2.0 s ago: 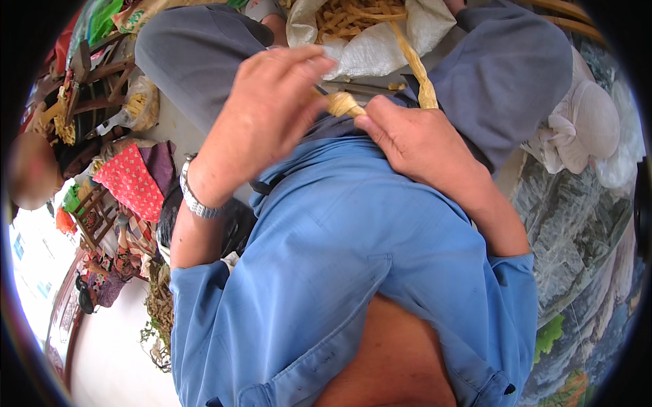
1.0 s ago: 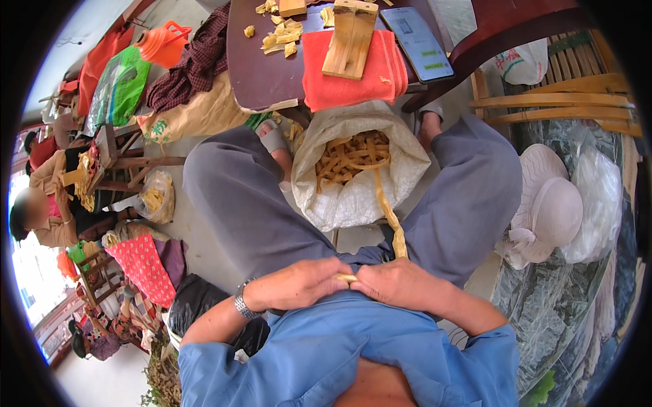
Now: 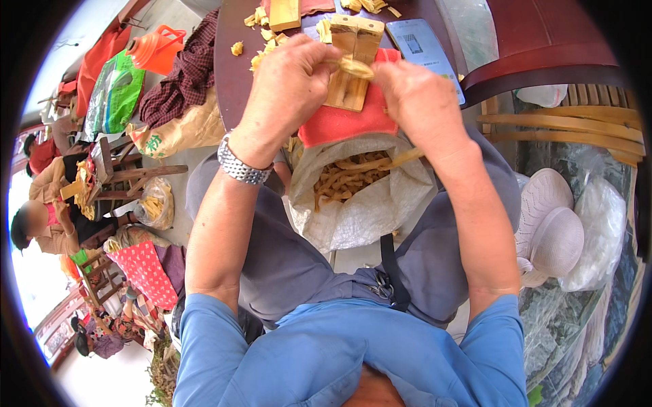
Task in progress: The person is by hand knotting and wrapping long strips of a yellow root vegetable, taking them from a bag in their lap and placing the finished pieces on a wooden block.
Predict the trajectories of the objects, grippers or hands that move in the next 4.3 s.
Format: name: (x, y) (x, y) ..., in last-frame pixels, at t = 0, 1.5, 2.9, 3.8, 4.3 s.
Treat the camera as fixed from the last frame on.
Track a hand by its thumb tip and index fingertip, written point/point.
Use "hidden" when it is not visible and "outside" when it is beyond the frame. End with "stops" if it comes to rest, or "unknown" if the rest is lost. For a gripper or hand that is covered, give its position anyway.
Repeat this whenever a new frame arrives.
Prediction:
long yellow vegetable strip: (359, 68) (378, 312) (352, 300) (356, 288) (361, 279)
left hand: (327, 63)/(335, 54) (380, 308)/(389, 313) (350, 311)/(349, 312) (334, 288)/(355, 279) (349, 278)/(344, 267)
right hand: (390, 82)/(387, 78) (340, 373)/(321, 371) (349, 308)/(346, 296) (347, 294)/(352, 286) (372, 278)/(361, 283)

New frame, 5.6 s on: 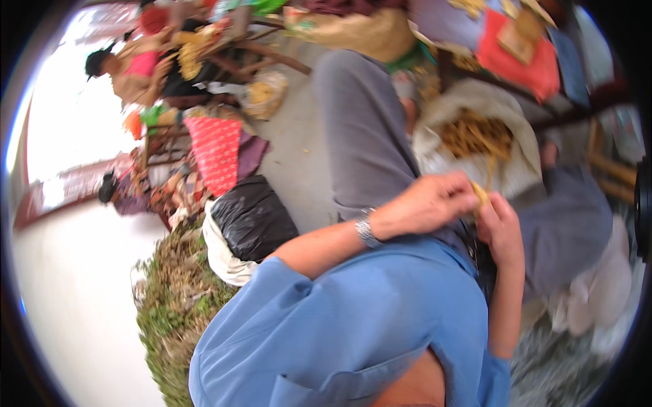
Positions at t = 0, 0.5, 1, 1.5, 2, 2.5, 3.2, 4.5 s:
long yellow vegetable strip: (481, 193) (480, 202) (487, 213) (463, 229) (496, 219) (478, 263) (508, 126) (546, 75)
left hand: (473, 201)/(469, 205) (485, 226)/(468, 213) (475, 205)/(453, 227) (449, 218)/(427, 237) (461, 271)/(475, 245) (429, 310)/(435, 286) (491, 120)/(486, 118) (492, 35)/(503, 46)
right hand: (482, 202)/(476, 208) (489, 205)/(480, 202) (493, 223)/(495, 225) (473, 242)/(478, 237) (464, 246)/(472, 238) (442, 296)/(453, 290) (522, 147)/(527, 130) (543, 84)/(535, 83)

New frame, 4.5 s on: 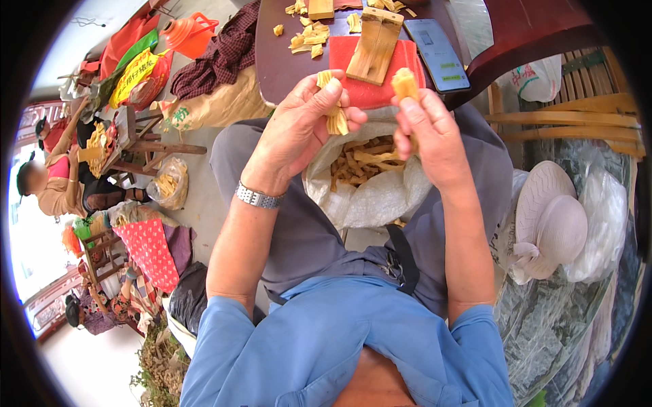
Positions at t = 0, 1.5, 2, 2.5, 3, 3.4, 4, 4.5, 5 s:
long yellow vegetable strip: (405, 90) (380, 202) (377, 200) (403, 195) (364, 227) (389, 288) (384, 283) (383, 240) (385, 224)
knotted yellow vegetable piece: (333, 105) (347, 193) (346, 190) (326, 182) hidden hidden hidden (344, 211) (341, 218)
left hand: (329, 80)/(349, 80) (349, 209)/(361, 181) (346, 203)/(355, 177) (329, 191)/(324, 171) (355, 250)/(356, 234) (363, 318)/(361, 307) (361, 300)/(362, 287) (335, 199)/(389, 190) (343, 229)/(368, 206)
right hand: (403, 103)/(395, 104) (370, 205)/(366, 230) (368, 199)/(352, 213) (374, 201)/(373, 186) (360, 239)/(358, 227) (373, 314)/(372, 308) (363, 302)/(358, 289) (359, 260)/(356, 225) (364, 232)/(354, 229)

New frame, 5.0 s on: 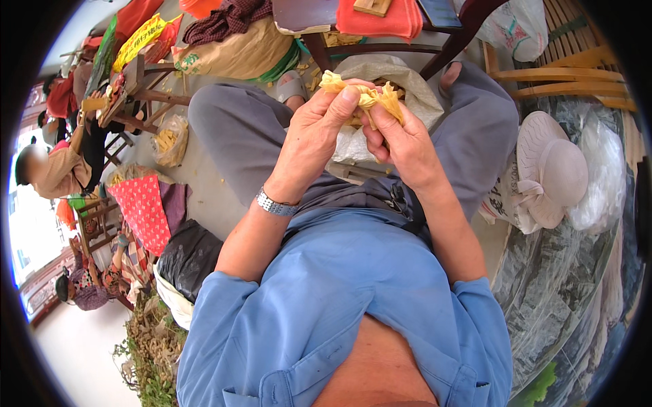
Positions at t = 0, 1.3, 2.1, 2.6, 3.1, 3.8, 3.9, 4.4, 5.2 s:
long yellow vegetable strip: (390, 105) (405, 127) (377, 141) (383, 139) (373, 177) (370, 169) (373, 171) (367, 178) (372, 160)
knotted yellow vegetable piece: (348, 90) (365, 100) (357, 110) hidden hidden hidden hidden hidden hidden
left hand: (351, 90)/(373, 87) (374, 113)/(390, 119) (365, 115)/(372, 129) (361, 93)/(340, 72) (385, 123)/(404, 152) (376, 198)/(380, 193) (371, 200)/(373, 196) (357, 194)/(362, 189) (355, 161)/(366, 151)
right hand: (371, 109)/(360, 114) (389, 122)/(386, 149) (364, 146)/(364, 146) (370, 139)/(364, 122) (359, 196)/(352, 187) (367, 163)/(372, 153) (367, 162)/(370, 153) (369, 174)/(366, 165) (359, 168)/(371, 167)

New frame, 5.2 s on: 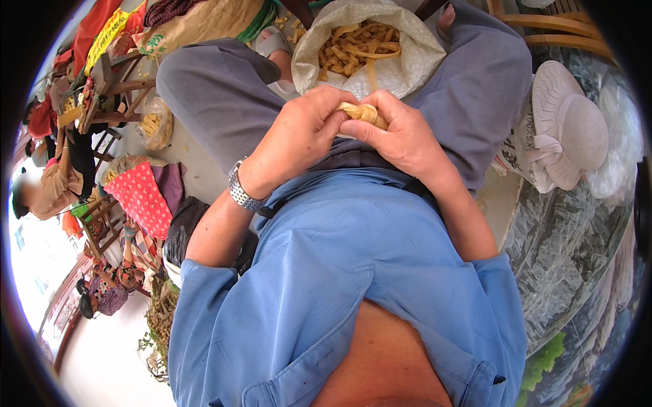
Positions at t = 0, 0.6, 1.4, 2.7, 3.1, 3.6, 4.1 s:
long yellow vegetable strip: (364, 113) (369, 94) (364, 109) (409, 33) outside outside (355, 90)
left hand: (343, 116)/(355, 103) (361, 111)/(359, 100) (356, 99)/(347, 120) (336, 56)/(341, 59) outside outside (341, 28)/(355, 50)
right hand: (349, 124)/(364, 121) (382, 91)/(367, 104) (369, 119)/(372, 123) (376, 79)/(384, 67) outside outside (371, 87)/(361, 70)

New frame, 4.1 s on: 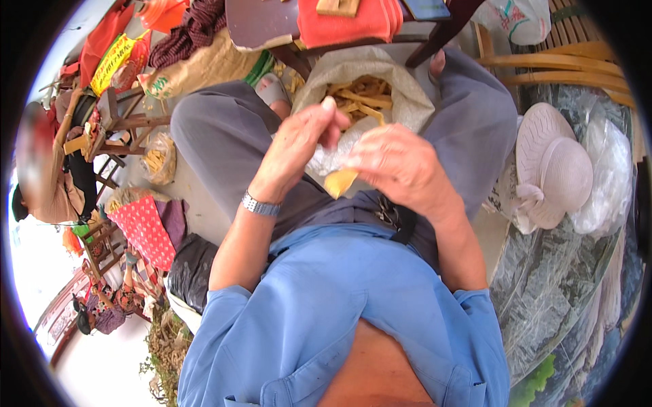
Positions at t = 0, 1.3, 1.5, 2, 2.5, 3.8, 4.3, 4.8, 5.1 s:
long yellow vegetable strip: (343, 179) (361, 183) (358, 184) (353, 189) (345, 167) (353, 174) (348, 172) (380, 168) (404, 191)
left hand: (333, 108)/(346, 127) (359, 205)/(370, 201) (346, 202)/(351, 202) (340, 181)/(351, 171) (336, 166)/(346, 145) (338, 160)/(340, 181) (279, 156)/(275, 140) (364, 205)/(360, 193) (339, 254)/(323, 246)
right hand: (357, 174)/(348, 162) (354, 203)/(355, 188) (362, 175)/(368, 177) (359, 173)/(351, 191) (356, 166)/(356, 156) (365, 184)/(359, 194) (363, 198)/(368, 198) (367, 203)/(384, 201) (365, 256)/(387, 246)

